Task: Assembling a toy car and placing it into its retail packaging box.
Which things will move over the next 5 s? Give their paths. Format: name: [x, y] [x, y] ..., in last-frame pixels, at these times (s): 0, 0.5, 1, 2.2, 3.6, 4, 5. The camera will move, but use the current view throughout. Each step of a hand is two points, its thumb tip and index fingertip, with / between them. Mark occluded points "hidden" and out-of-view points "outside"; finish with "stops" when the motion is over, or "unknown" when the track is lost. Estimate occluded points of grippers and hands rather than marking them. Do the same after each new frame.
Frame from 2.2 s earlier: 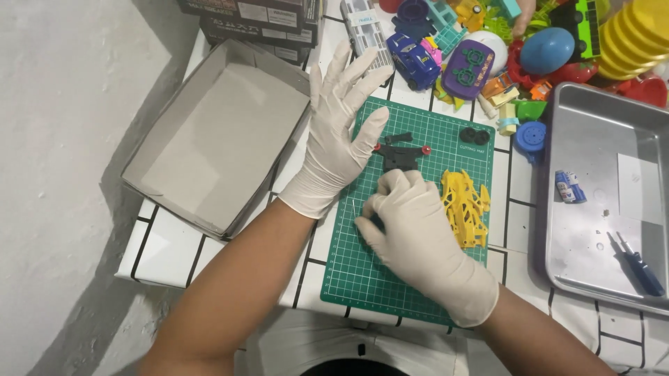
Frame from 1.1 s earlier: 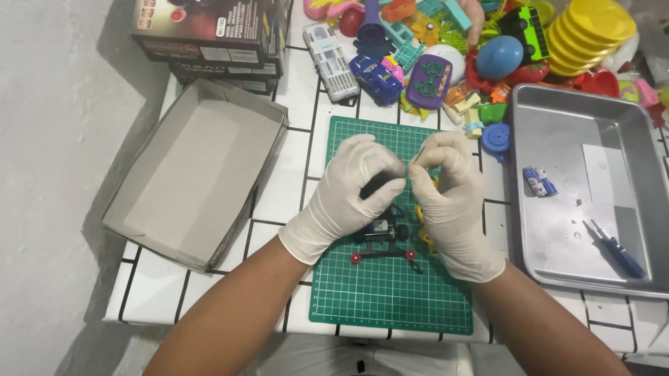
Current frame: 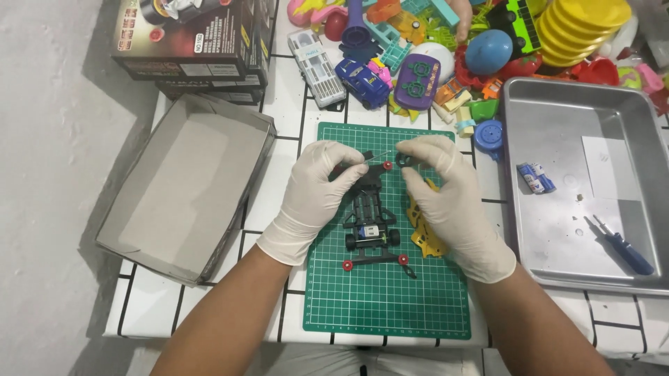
thin metal axle: [380, 159] [388, 157] [386, 161] [381, 167] [398, 175] [397, 172] [388, 174]
black toy wheel: [405, 160] [412, 155] [409, 155] [404, 163] [421, 165] [420, 165] [397, 177]
left hand: [369, 165]/[363, 163] [368, 163]/[370, 161] [365, 163]/[368, 165] [367, 167]/[365, 174] [360, 196]/[365, 166] [359, 189]/[370, 157] [364, 183]/[377, 149]
right hand: [406, 169]/[398, 142] [415, 165]/[412, 143] [414, 163]/[409, 143] [399, 170]/[397, 150] [422, 165]/[413, 153] [419, 172]/[410, 156] [397, 182]/[398, 168]

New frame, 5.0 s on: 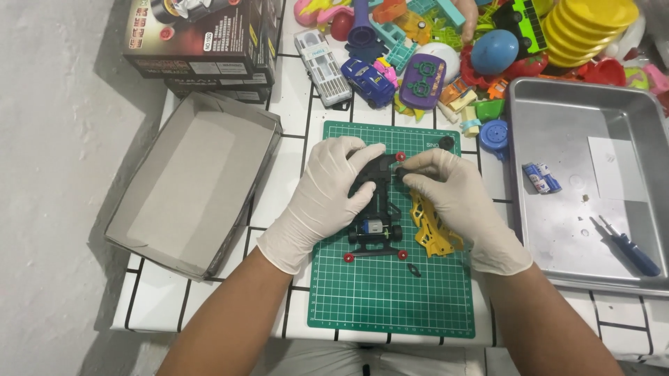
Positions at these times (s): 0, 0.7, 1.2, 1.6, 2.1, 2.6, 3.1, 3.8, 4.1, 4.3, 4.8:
black toy car chassis: [376, 207] [377, 206] [378, 198] [463, 159] [534, 139] [423, 180] [409, 187] [404, 190] stops
thin metal axle: [393, 173] hidden hidden hidden hidden hidden [385, 155] [382, 158] [380, 160] [380, 161] hidden
black toy wheel: [402, 175] [400, 177] [398, 169] [502, 126] [588, 111] [456, 143] [440, 152] [436, 155] [433, 156] [431, 157] [427, 157]
black toy wheel: [446, 143] [446, 143] [446, 143] [427, 142] [399, 141] [366, 140] [373, 157] [371, 158] stops
left hand: [370, 182]/[383, 148] [371, 180]/[386, 147] [372, 176]/[385, 138] [424, 137]/[413, 81] [440, 149]/[442, 135] [380, 149]/[372, 123] [380, 168]/[373, 143] [379, 170]/[375, 146] [379, 173]/[374, 148] [380, 174]/[374, 151] [383, 173]/[376, 153]
right hand: [402, 181]/[403, 167] [400, 179]/[402, 168] [386, 184]/[402, 161] [480, 132]/[506, 124] [564, 109]/[590, 109] [434, 149]/[454, 140] [420, 158]/[437, 149] [417, 163]/[433, 154] [419, 165]/[436, 158] [418, 165]/[435, 158] [412, 166]/[428, 157]

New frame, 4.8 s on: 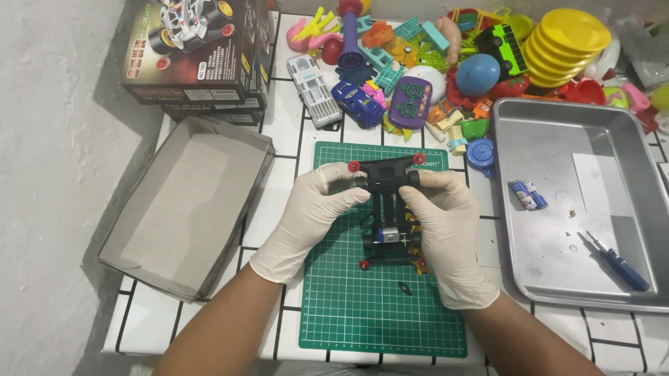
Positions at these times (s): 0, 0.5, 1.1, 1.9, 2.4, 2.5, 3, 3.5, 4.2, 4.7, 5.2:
black toy car chassis: [389, 212] [392, 209] [372, 195] [343, 164] [365, 198] [366, 199] [367, 199] [364, 219] [362, 230] [354, 197] [354, 197]
yellow car body shell: [417, 258] [417, 258] [417, 258] [417, 258] [417, 258] [417, 258] [420, 228] [413, 221] [413, 221] [417, 219] [419, 218]
black toy wheel: [414, 179] [420, 174] [402, 164] [358, 126] [387, 172] [387, 175] [388, 173] [385, 195] [381, 202] hidden hidden
black toy wheel: [361, 184] [368, 176] [347, 161] [312, 137] [348, 165] [349, 167] [349, 167] [346, 189] hidden hidden [342, 202]
left hand: [372, 194]/[365, 174] [380, 199]/[374, 167] [374, 189]/[373, 185] [339, 161]/[338, 153] [358, 191]/[362, 188] [358, 192]/[362, 189] [359, 193]/[359, 189] [354, 211]/[350, 224] [350, 222]/[335, 236] [403, 227]/[407, 211] [418, 254]/[425, 232]
right hand: [399, 187]/[414, 179] [405, 179]/[420, 173] [406, 181]/[439, 171] [424, 185]/[416, 163] [440, 250]/[425, 193] [441, 261]/[427, 196] [424, 266]/[407, 198] [456, 239]/[442, 209] [461, 223]/[445, 219] [468, 224]/[455, 228] [475, 236]/[466, 241]

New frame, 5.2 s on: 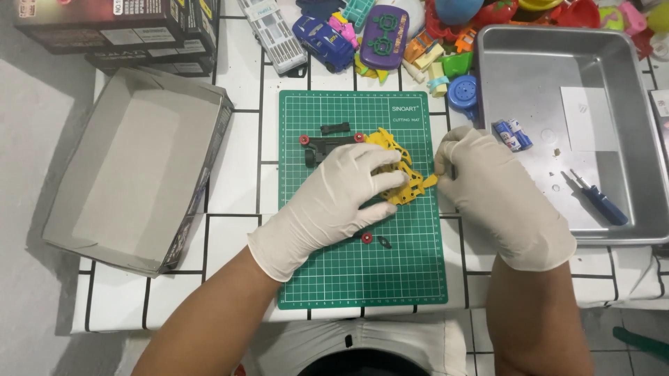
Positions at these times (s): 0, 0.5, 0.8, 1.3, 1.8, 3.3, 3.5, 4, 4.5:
yellow car body shell: [397, 169] [399, 171] [394, 171] [394, 171] [402, 169] [344, 98] [358, 108] [367, 121] [376, 125]
yellow rear spoiler: [429, 182] [418, 138] [399, 139] [402, 172] [411, 154] [353, 170] [356, 165] [359, 163] [365, 160]
left hand: [395, 208]/[403, 184] [404, 187]/[393, 165] [379, 153]/[376, 155] [369, 139]/[362, 174] [391, 196]/[373, 190] [338, 141]/[332, 122] [347, 149]/[342, 129] [354, 153]/[346, 132] [370, 168]/[359, 135]
right hand: [456, 184]/[447, 190] [427, 155]/[425, 153] [410, 159]/[401, 155] [410, 170]/[411, 191] [427, 153]/[439, 181] [366, 171]/[374, 162] [369, 167]/[376, 160] [373, 162]/[381, 156] [378, 157]/[390, 150]

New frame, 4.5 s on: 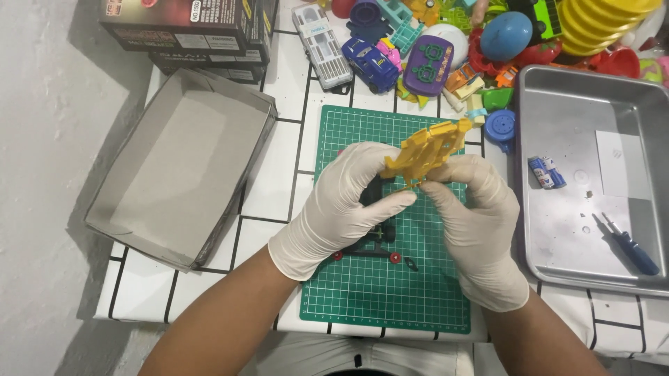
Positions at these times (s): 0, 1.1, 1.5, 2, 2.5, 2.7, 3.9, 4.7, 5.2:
black toy car chassis: [374, 225] [374, 225] [374, 225] [374, 225] [374, 225] [374, 225] [374, 225] [374, 225] [371, 205]
yellow car body shell: [428, 150] [432, 164] [430, 157] [421, 141] [415, 149] [418, 150] [408, 130] [420, 126] [400, 150]
yellow rear spoiler: [414, 183] [418, 188] [416, 188] [414, 186] [427, 193] [424, 193] [414, 185] [434, 173] [424, 173]
left hand: [415, 191]/[409, 159] [419, 194]/[417, 165] [417, 195]/[413, 161] [416, 192]/[408, 151] [423, 200]/[416, 155] [408, 183]/[406, 164] [395, 173]/[392, 127] [380, 152]/[379, 138] [354, 187]/[329, 205]
right hand: [420, 181]/[434, 175] [417, 192]/[431, 187] [419, 193]/[435, 188] [418, 189]/[432, 185] [417, 200]/[434, 169] [407, 212]/[419, 172] [410, 203]/[437, 125] [419, 180]/[435, 138] [414, 180]/[412, 162]

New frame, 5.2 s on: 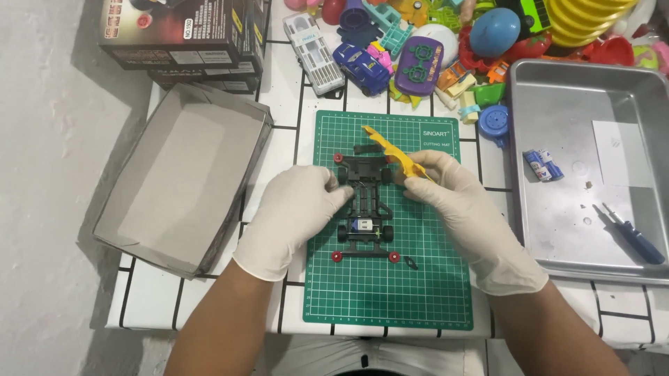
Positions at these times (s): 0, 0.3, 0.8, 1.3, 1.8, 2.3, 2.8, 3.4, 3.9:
black toy car chassis: [365, 206] [367, 199] [387, 167] [394, 161] [374, 161] [340, 159] [347, 160] [352, 160] [350, 168]
yellow car body shell: [392, 150] [395, 144] [430, 116] [454, 105] [449, 105] [374, 154] [374, 159] [374, 155] [368, 152]
yellow rear spoiler: [417, 172] [419, 167] [452, 149] [486, 143] [475, 154] [399, 206] [390, 209] [388, 205] [386, 192]
black toy wheel: [386, 175] [387, 165] [413, 133] [415, 128] [402, 121] [386, 108] [391, 114] [393, 118] [386, 127]
black toy wheel: [343, 175] [351, 160] [366, 134] [370, 155] [355, 133] [332, 125] [337, 135] [342, 128] [340, 125]
left hand: [349, 189]/[326, 208] [359, 186]/[351, 197] [372, 164]/[372, 151] [388, 168]/[390, 139] [368, 150]/[387, 130] [345, 146]/[358, 115] [350, 150]/[365, 126] [355, 146]/[369, 117] [345, 132]/[373, 130]
right hand: [406, 179]/[405, 161] [411, 174]/[406, 159] [443, 155]/[442, 133] [475, 152]/[454, 122] [460, 160]/[460, 123] [383, 204]/[399, 160] [379, 203]/[395, 162] [379, 201]/[396, 157] [382, 198]/[387, 159]

